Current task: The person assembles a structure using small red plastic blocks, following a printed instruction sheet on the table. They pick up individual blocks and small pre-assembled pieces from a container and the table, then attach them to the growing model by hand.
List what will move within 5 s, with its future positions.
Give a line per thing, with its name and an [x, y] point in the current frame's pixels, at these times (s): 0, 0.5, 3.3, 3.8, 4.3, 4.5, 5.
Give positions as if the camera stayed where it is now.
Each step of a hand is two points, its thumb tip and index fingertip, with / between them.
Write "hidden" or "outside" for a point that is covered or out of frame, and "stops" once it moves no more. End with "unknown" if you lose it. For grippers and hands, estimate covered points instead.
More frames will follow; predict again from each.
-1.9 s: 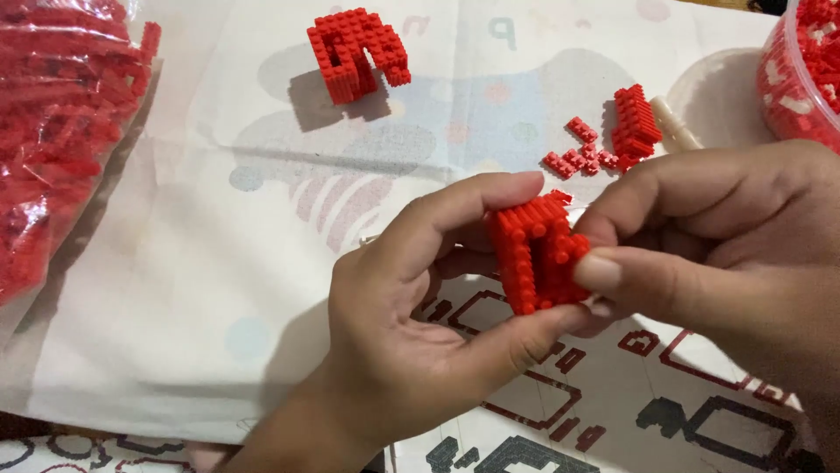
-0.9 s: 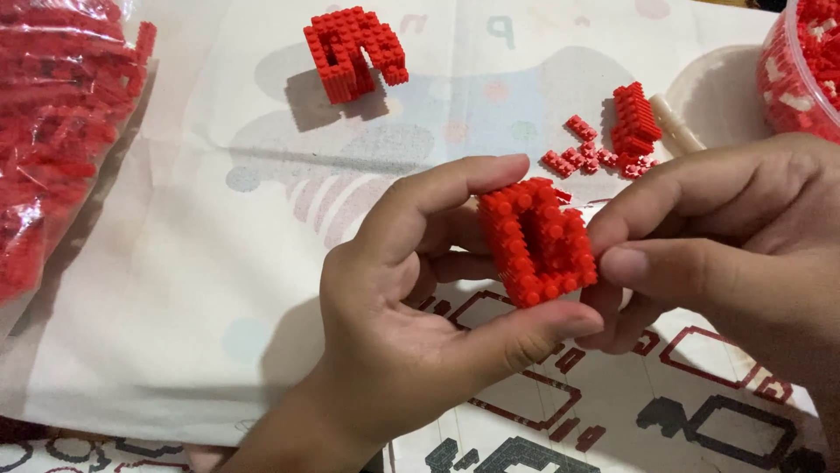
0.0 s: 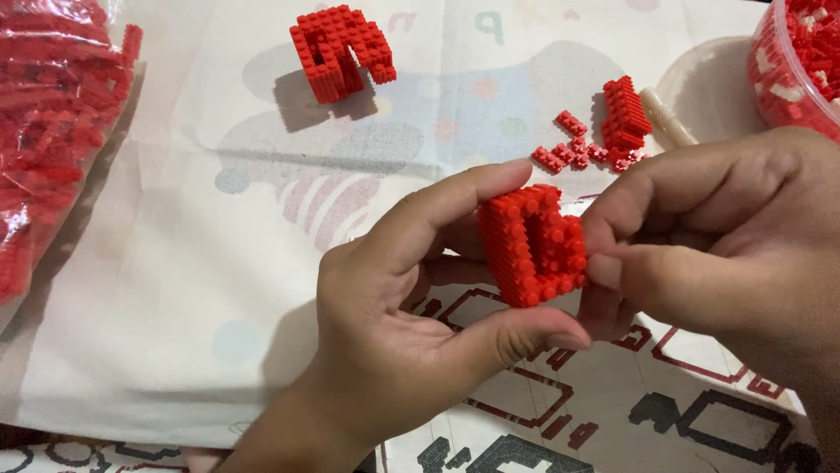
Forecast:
hollow red block model: [533, 246] [542, 264] [554, 208] [553, 205] [521, 214] [510, 209] [498, 198]
left hand: [580, 346]/[520, 175] [580, 393]/[527, 191] [573, 298]/[519, 126] [554, 290]/[497, 123] [516, 256]/[518, 176] [512, 249]/[503, 175] [491, 230]/[482, 171]
right hand: [585, 266]/[586, 277] [629, 252]/[586, 257] unknown

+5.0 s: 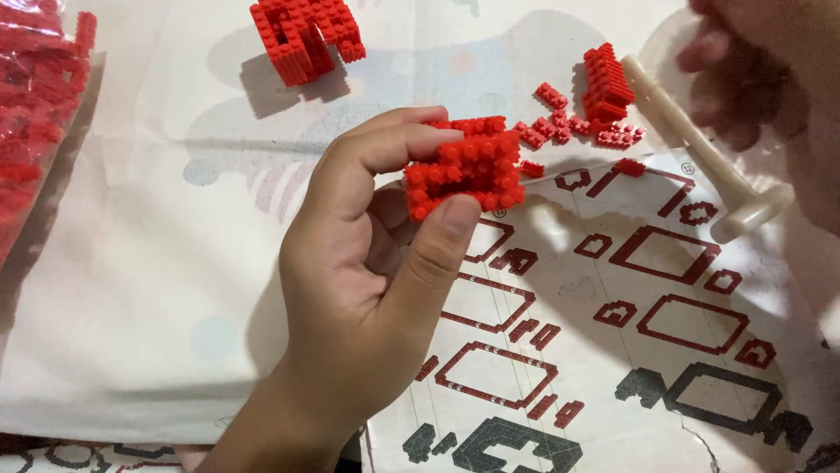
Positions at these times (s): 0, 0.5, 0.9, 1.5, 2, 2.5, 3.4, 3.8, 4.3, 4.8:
hollow red block model: [465, 171] [463, 165] [474, 162] [483, 169] [488, 176] [446, 169] [430, 184] stops
narrow red block piece: [600, 127] [600, 127] [625, 131] [615, 121] [680, 9] outside [717, 4] [716, 7] [705, 13] [705, 16]
left hand: [457, 205]/[448, 144] [465, 204]/[446, 145] [487, 219]/[457, 147] [501, 235]/[464, 154] [503, 243]/[469, 157] [436, 199]/[420, 141] [407, 185]/[409, 132] [432, 210]/[414, 130] [468, 225]/[420, 135] [464, 221]/[418, 134]
right hand: outside/[693, 15] [676, 71]/[679, 64] [633, 136]/[642, 127] [623, 146]/[637, 141] [664, 41]/[659, 6] outside/[703, 46] outside/[696, 25] outside/[673, 51] [725, 4]/[677, 5] [721, 7]/[686, 40]

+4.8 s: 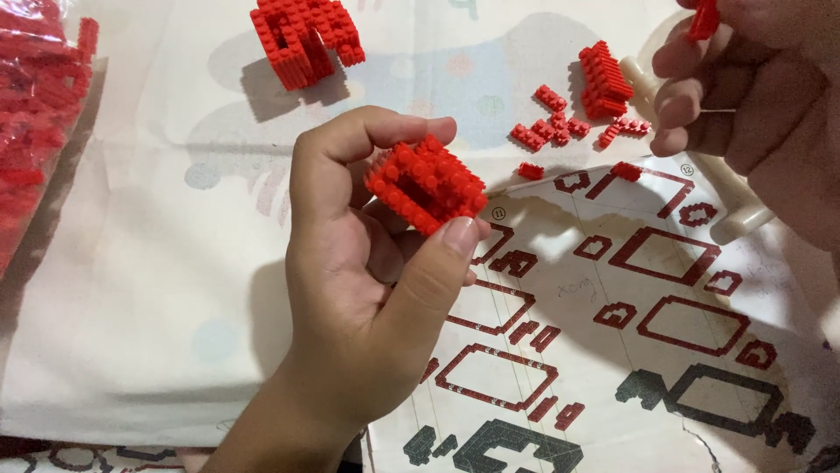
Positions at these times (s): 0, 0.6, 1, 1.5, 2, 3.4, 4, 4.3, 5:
hollow red block model: [427, 185] [425, 186] [426, 187] [427, 194] [444, 182] [430, 175] [433, 174] [422, 172] [433, 180]
narrow red block piece: [703, 20] [702, 21] [699, 22] [697, 22] [690, 26] [686, 25] [684, 27] [683, 27] [669, 43]
left hand: [464, 225]/[417, 138] [459, 222]/[417, 136] [460, 225]/[417, 136] [459, 252]/[442, 136] [498, 239]/[446, 137] [456, 214]/[445, 152] [460, 204]/[445, 150] [427, 194]/[422, 150] [442, 200]/[406, 141]
right hand: [720, 9]/[686, 41] [722, 5]/[693, 45] [720, 4]/[672, 34] [724, 7]/[673, 13] [717, 12]/[665, 20] [712, 11]/[663, 18] [714, 15]/[659, 19] [713, 16]/[662, 21] [691, 33]/[648, 31]

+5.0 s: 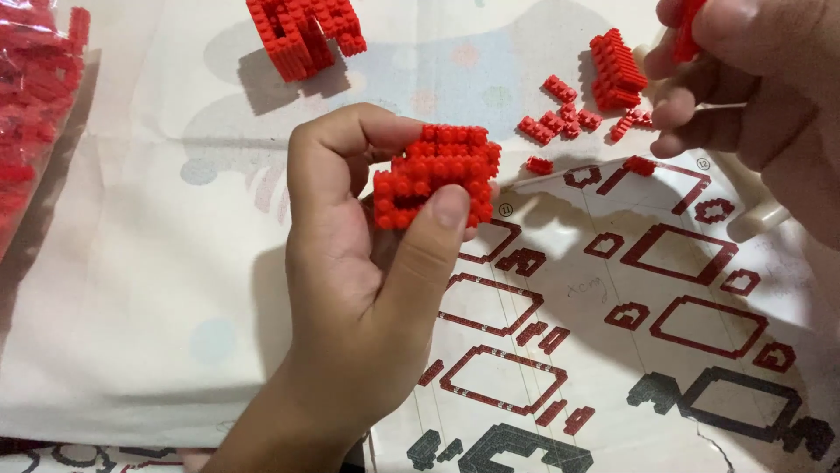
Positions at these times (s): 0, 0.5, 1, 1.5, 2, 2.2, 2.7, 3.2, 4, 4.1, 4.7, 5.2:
hollow red block model: [437, 176] [460, 160] [459, 163] [461, 169] [483, 194] [483, 189] [472, 183] [484, 183] [499, 194] stops
narrow red block piece: [686, 30] [647, 78] [654, 69] [635, 93] [556, 199] [557, 184] [612, 151] [600, 157] [565, 202] stops
left hand: [447, 197]/[409, 134] [495, 216]/[448, 115] [499, 222]/[449, 112] [516, 236]/[452, 111] [538, 256]/[475, 113] [531, 252]/[465, 104] [526, 241]/[458, 102] [528, 246]/[430, 76] [543, 264]/[448, 81] [543, 263]/[450, 82] stops
right hand: [711, 19]/[664, 18] [668, 92]/[645, 55] [671, 84]/[657, 49] [650, 113]/[639, 69] [563, 207]/[556, 166] [562, 205]/[559, 166] [619, 158]/[608, 142] [611, 159]/[593, 149] [571, 202]/[562, 191] [573, 203]/[565, 191] [563, 204]/[564, 195] [564, 203]/[568, 189]

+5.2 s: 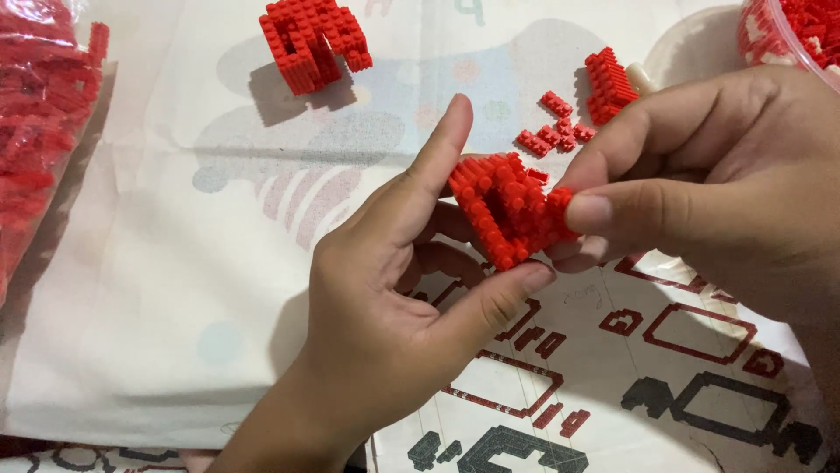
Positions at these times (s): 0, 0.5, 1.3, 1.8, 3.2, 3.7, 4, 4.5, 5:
hollow red block model: [503, 209] [503, 210] [500, 211] [495, 209] [445, 186] [401, 187] [398, 192] [405, 181] [384, 190]
left hand: [540, 274]/[454, 106] [542, 274]/[453, 106] [546, 279]/[453, 109] [544, 282]/[452, 108] [504, 237]/[429, 131] [423, 198]/[405, 148] [426, 207]/[402, 153] [406, 161]/[402, 145] [383, 192]/[377, 146]
right hand: [559, 215]/[563, 202] [557, 217]/[561, 205] [553, 218]/[557, 204] [551, 218]/[554, 202] [742, 16]/[675, 22] [812, 8]/[791, 39] outside/[813, 25] outside outside/[715, 27]

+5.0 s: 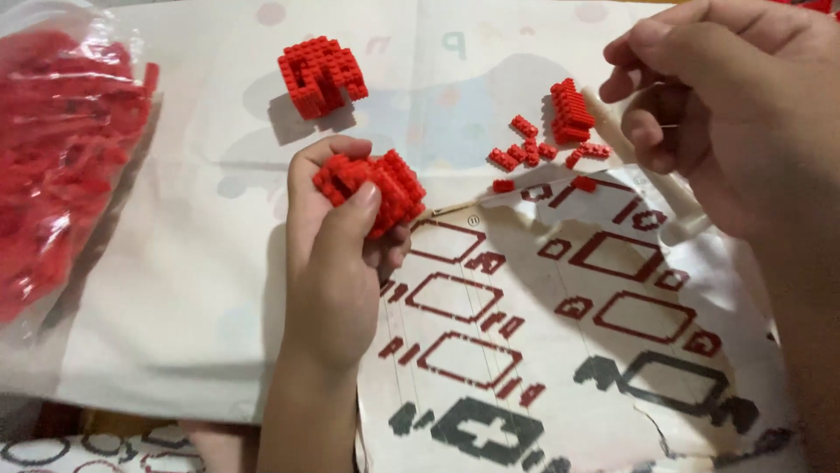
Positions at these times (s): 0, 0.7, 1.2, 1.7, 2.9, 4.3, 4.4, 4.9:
hollow red block model: [370, 192] [379, 187] [356, 201] [406, 200] [431, 189] [430, 178] stops
small red brick: [547, 151] [547, 151] [547, 151] [541, 145] [601, 110] [517, 204] stops
left hand: [367, 192]/[366, 158] [394, 202]/[382, 163] [385, 217]/[357, 171] [411, 206]/[424, 171] [447, 217]/[429, 142] [445, 213]/[426, 147] stops
right hand: [645, 32]/[627, 64] [701, 39]/[669, 69] [599, 108]/[593, 89] [560, 143]/[550, 129] [616, 115]/[593, 86] [535, 200]/[517, 192] [537, 203]/[520, 193] [534, 205]/[524, 195]

